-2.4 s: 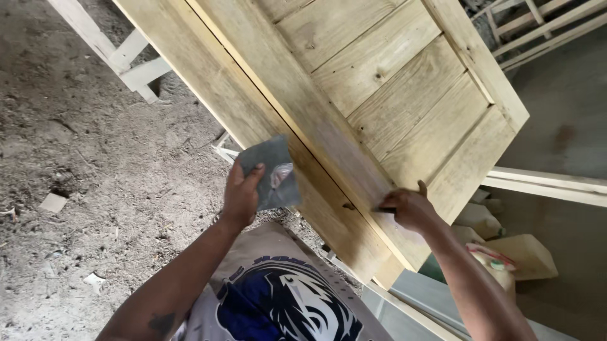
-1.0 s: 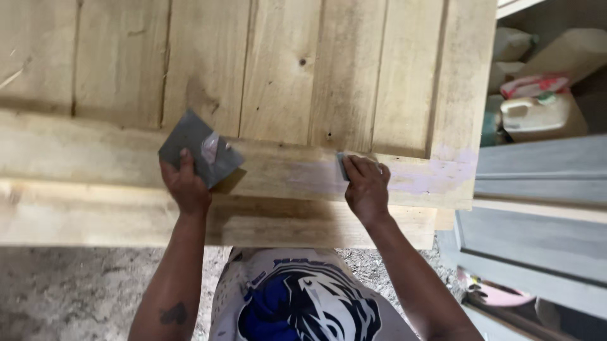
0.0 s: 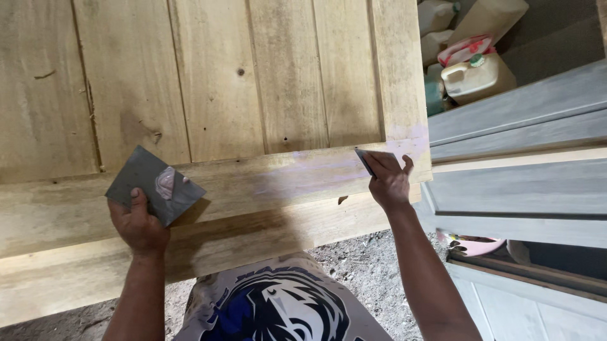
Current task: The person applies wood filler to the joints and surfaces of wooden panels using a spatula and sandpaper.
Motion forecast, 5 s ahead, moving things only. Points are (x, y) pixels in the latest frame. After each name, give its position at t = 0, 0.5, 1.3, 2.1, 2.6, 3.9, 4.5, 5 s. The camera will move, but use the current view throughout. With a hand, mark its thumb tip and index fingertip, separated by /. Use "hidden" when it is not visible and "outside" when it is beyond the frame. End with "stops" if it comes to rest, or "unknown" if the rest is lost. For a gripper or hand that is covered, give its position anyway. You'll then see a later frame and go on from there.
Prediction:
large square metal putty plate: (155, 187) (158, 183) (327, 196) (312, 198) (89, 205) (60, 265) (149, 311) (173, 282)
small metal scraper blade: (376, 162) (371, 160) (381, 189) (366, 209) (256, 197) (175, 175) (292, 170) (204, 286)
left hand: (134, 189)/(128, 176) (137, 189)/(131, 173) (310, 189)/(313, 172) (302, 191)/(303, 177) (58, 213)/(61, 197) (27, 284)/(30, 264) (124, 335)/(120, 312) (156, 298)/(160, 271)
right hand: (377, 165)/(360, 152) (370, 169)/(359, 153) (383, 181)/(370, 155) (373, 224)/(359, 215) (263, 201)/(250, 195) (192, 181)/(177, 192) (306, 180)/(291, 191) (230, 285)/(201, 301)

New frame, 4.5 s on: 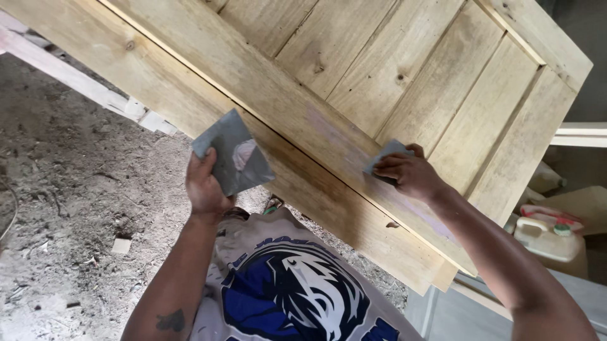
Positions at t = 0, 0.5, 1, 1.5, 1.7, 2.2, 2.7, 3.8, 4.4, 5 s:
large square metal putty plate: (233, 153) (286, 137) (203, 93) (221, 130) (225, 138) (209, 138) (228, 142) (231, 90) (48, 38) (124, 82)
small metal scraper blade: (387, 160) (310, 152) (303, 97) (372, 150) (395, 175) (289, 90) (362, 156) (275, 73) (220, 34) (297, 95)
left hand: (210, 151)/(218, 137) (274, 133)/(281, 126) (178, 93)/(184, 84) (201, 125)/(208, 121) (203, 136)/(210, 129) (187, 136)/(196, 128) (206, 137)/(212, 126) (215, 81)/(224, 73) (21, 40)/(34, 44) (106, 79)/(114, 78)
right hand: (390, 176)/(372, 175) (321, 170)/(301, 159) (314, 107)/(294, 113) (378, 164)/(363, 160) (397, 191)/(383, 187) (300, 87)/(282, 92) (367, 169)/(355, 169) (287, 101)/(266, 90) (229, 32)/(212, 32) (307, 108)/(286, 102)

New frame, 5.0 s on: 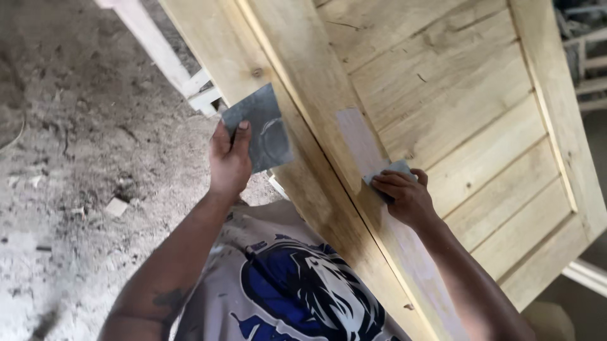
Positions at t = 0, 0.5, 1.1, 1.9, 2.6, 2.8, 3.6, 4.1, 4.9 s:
large square metal putty plate: (257, 130) (258, 153) (278, 175) (364, 124) (316, 38) (320, 34) (316, 34) (316, 35) (316, 40)
small metal scraper blade: (388, 180) (350, 114) (393, 197) (408, 186) (390, 168) (386, 177) (361, 119) (350, 124) (352, 117)
left hand: (244, 123)/(248, 121) (243, 146)/(246, 139) (267, 167)/(270, 157) (359, 110)/(363, 102) (312, 23)/(318, 21) stops
right hand: (392, 195)/(375, 182) (362, 113)/(343, 111) (397, 212)/(378, 205) (403, 198)/(407, 170) (386, 183)/(388, 166) (378, 186)/(381, 170) (353, 132)/(360, 113) (340, 142)/(344, 121) (340, 130)/(341, 130)

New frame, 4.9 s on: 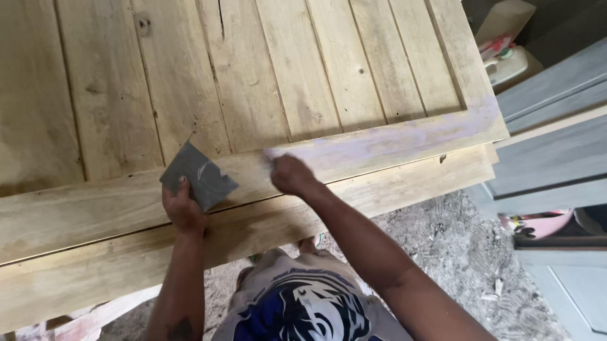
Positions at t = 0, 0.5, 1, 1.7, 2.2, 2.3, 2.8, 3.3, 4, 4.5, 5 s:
large square metal putty plate: (198, 177) (225, 174) (280, 206) (305, 236) (356, 192) (350, 202) (337, 231) (139, 253) (57, 207) (63, 205) outside
small metal scraper blade: (270, 159) (279, 181) (272, 168) (419, 137) (411, 150) (389, 171) (304, 193) (190, 232) (193, 166) (208, 169) (154, 177)
left hand: (182, 180)/(181, 169) (209, 181)/(205, 171) (270, 215)/(260, 205) (299, 245)/(281, 243) (352, 203)/(341, 194) (343, 216)/(330, 209) (316, 235)/(309, 220) (123, 262)/(125, 249) (37, 211)/(36, 201) (43, 208)/(46, 201) outside
right hand: (279, 175)/(278, 171) (294, 188)/(273, 185) (279, 156)/(270, 169) (438, 142)/(415, 153) (418, 160)/(415, 145) (395, 186)/(387, 179) (302, 173)/(273, 187) (219, 232)/(203, 235) (207, 171)/(190, 161) (208, 184)/(194, 171) (163, 185)/(145, 175)

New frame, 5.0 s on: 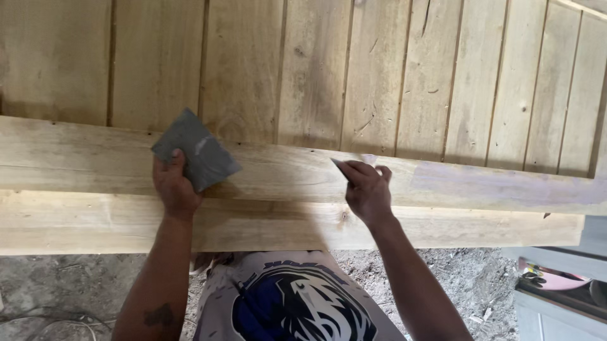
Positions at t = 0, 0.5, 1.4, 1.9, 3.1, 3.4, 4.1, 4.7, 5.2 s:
large square metal putty plate: (195, 151) (204, 152) (196, 178) (191, 194) (197, 282) (227, 280) outside (187, 329) outside
small metal scraper blade: (345, 170) (323, 166) (384, 166) (249, 186) (252, 241) (264, 274) (237, 171) (338, 192) (213, 172)
left hand: (180, 151)/(180, 136) (187, 150)/(190, 138) (175, 174)/(186, 161) (172, 192)/(176, 177) (167, 274)/(176, 241) (207, 280)/(212, 244) outside outside/(168, 330) outside
right hand: (351, 179)/(338, 164) (316, 178)/(308, 161) (387, 175)/(384, 158) (246, 190)/(241, 168) (272, 245)/(263, 237) (248, 273)/(241, 275) (251, 164)/(234, 172) (349, 199)/(335, 203) (222, 162)/(211, 166)

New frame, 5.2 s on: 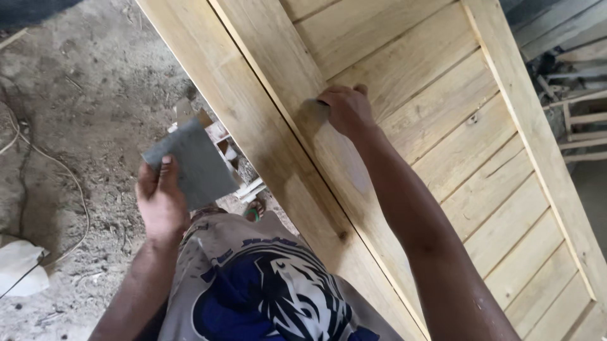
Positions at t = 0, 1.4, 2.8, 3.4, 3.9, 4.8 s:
large square metal putty plate: (190, 166) (219, 187) (265, 182) outside outside outside
small metal scraper blade: (322, 104) (323, 161) (261, 274) outside outside outside
left hand: (168, 158)/(175, 153) (199, 186)/(204, 174) (255, 168)/(272, 162) outside outside outside
right hand: (335, 104)/(325, 99) (319, 176)/(324, 160) (267, 281)/(285, 269) outside outside outside

